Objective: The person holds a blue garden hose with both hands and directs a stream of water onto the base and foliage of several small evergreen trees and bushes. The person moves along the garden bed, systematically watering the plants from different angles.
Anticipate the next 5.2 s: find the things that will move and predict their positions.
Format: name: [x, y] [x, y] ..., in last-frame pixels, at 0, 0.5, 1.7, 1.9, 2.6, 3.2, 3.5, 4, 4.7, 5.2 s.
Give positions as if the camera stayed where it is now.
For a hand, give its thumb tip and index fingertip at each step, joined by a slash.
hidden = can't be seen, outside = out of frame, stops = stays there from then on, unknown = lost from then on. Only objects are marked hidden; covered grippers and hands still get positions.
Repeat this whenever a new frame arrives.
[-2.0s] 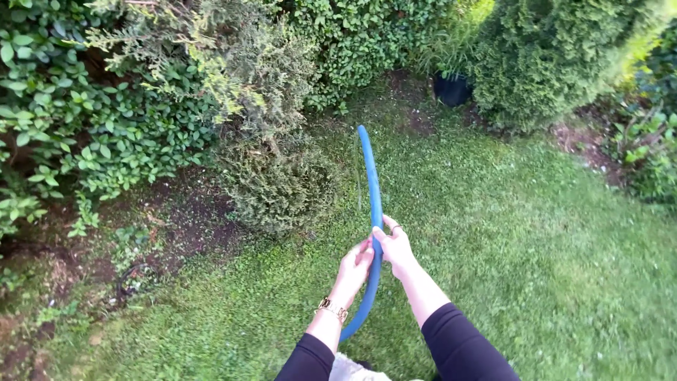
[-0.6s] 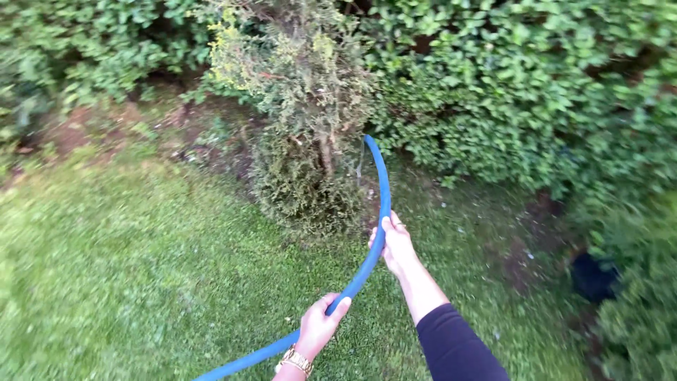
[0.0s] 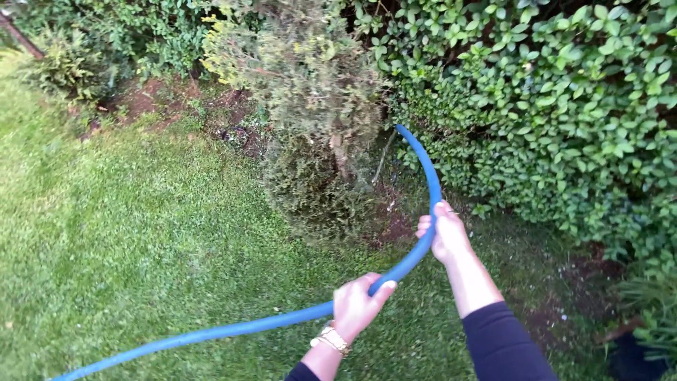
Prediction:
blue garden hose: [419, 252] [594, 264] [610, 351] outside outside outside outside outside outside outside
left hand: [393, 282]/[385, 284] [590, 287]/[570, 298] [568, 379]/[565, 379] outside/[653, 378] outside outside outside outside outside outside
right hand: [438, 203]/[438, 204] [593, 195]/[596, 200] [641, 326]/[638, 318] outside outside outside outside outside outside outside

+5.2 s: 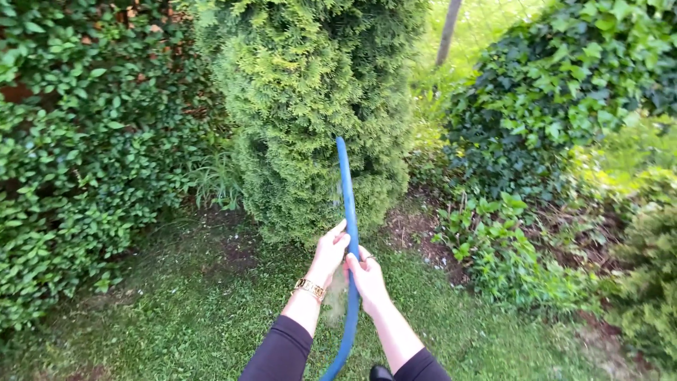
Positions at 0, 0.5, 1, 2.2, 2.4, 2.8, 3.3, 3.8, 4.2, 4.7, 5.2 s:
blue garden hose: [352, 236] [381, 253] [368, 246] [289, 212] [279, 205] [265, 200] [286, 205] [345, 221] [373, 229] [384, 239] [386, 238]
left hand: [349, 239]/[345, 222] [376, 256]/[373, 236] [363, 270]/[364, 252] [293, 212]/[286, 201] [281, 208]/[274, 193] [267, 203]/[261, 187] [288, 208]/[281, 192] [345, 226]/[339, 207] [374, 234]/[367, 214] [376, 250]/[379, 237] [382, 247]/[380, 238]
right hand: [348, 256]/[351, 245] [375, 258]/[380, 248] [367, 247]/[371, 234] [292, 235]/[298, 215] [279, 229]/[287, 209] [261, 222]/[267, 204] [286, 223]/[296, 207] [344, 240]/[353, 226] [373, 246]/[383, 234] [384, 241]/[393, 228] [387, 239]/[394, 226]

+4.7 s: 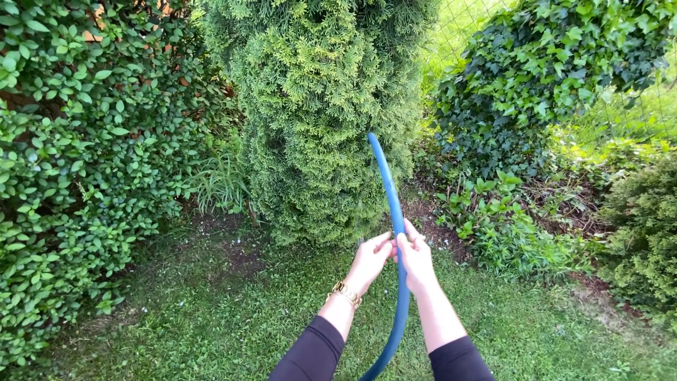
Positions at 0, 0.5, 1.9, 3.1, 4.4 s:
blue garden hose: [400, 233] [401, 232] [426, 180] [431, 191] [408, 216]
left hand: [394, 245]/[394, 231] [400, 241]/[394, 232] [438, 190]/[429, 189] [445, 200]/[432, 200] [422, 222]/[406, 221]
right hand: [400, 234]/[406, 220] [402, 233]/[406, 218] [424, 181]/[420, 171] [433, 190]/[420, 181] [405, 213]/[394, 199]

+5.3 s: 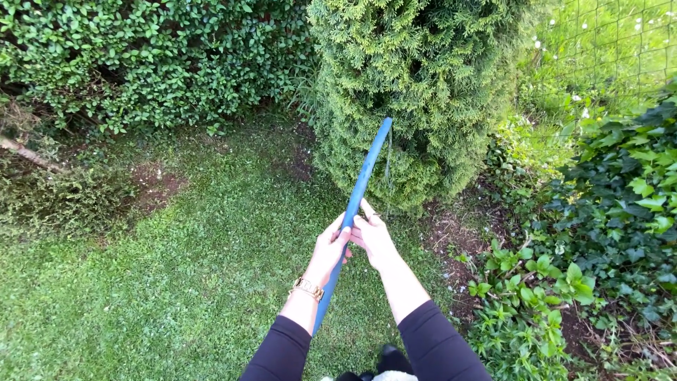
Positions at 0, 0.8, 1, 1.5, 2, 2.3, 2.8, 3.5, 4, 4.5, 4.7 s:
blue garden hose: [346, 224] [343, 197] [339, 195] [327, 186] [309, 181] [301, 181] [282, 179] [277, 177] [292, 184] [320, 189] [334, 191]
left hand: [349, 229]/[347, 213] [342, 203]/[341, 201] [336, 202]/[336, 202] [323, 191]/[324, 191] [305, 185]/[308, 185] [296, 184]/[300, 184] [276, 183]/[281, 182] [274, 182]/[279, 177] [292, 187]/[296, 182] [319, 193]/[323, 187] [334, 196]/[337, 190]
right hand: [351, 212]/[360, 200] [346, 198]/[348, 188] [343, 196]/[341, 185] [331, 188]/[331, 179] [317, 182]/[312, 178] [309, 180]/[302, 179] [284, 183]/[292, 175] [279, 181]/[286, 172] [294, 186]/[302, 177] [322, 193]/[328, 184] [338, 195]/[344, 187]

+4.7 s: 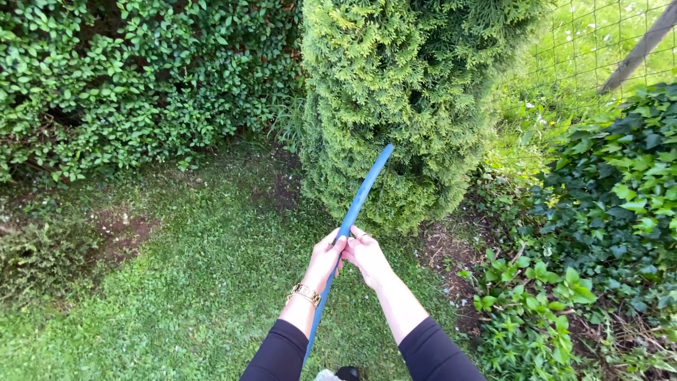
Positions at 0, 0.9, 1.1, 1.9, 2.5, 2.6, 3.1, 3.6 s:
blue garden hose: [343, 233] [357, 239] [352, 239] [313, 234] [287, 235] [287, 237] [321, 240] [350, 244]
left hand: [344, 239]/[344, 231] [359, 244]/[357, 234] [355, 244]/[353, 235] [314, 239]/[314, 230] [288, 240]/[288, 232] [288, 242]/[289, 234] [322, 244]/[324, 234] [348, 255]/[349, 241]
right hand: [348, 237]/[350, 226] [362, 242]/[363, 230] [358, 241]/[358, 229] [316, 237]/[318, 224] [290, 240]/[294, 227] [291, 241]/[294, 228] [324, 237]/[337, 226] [349, 246]/[360, 234]

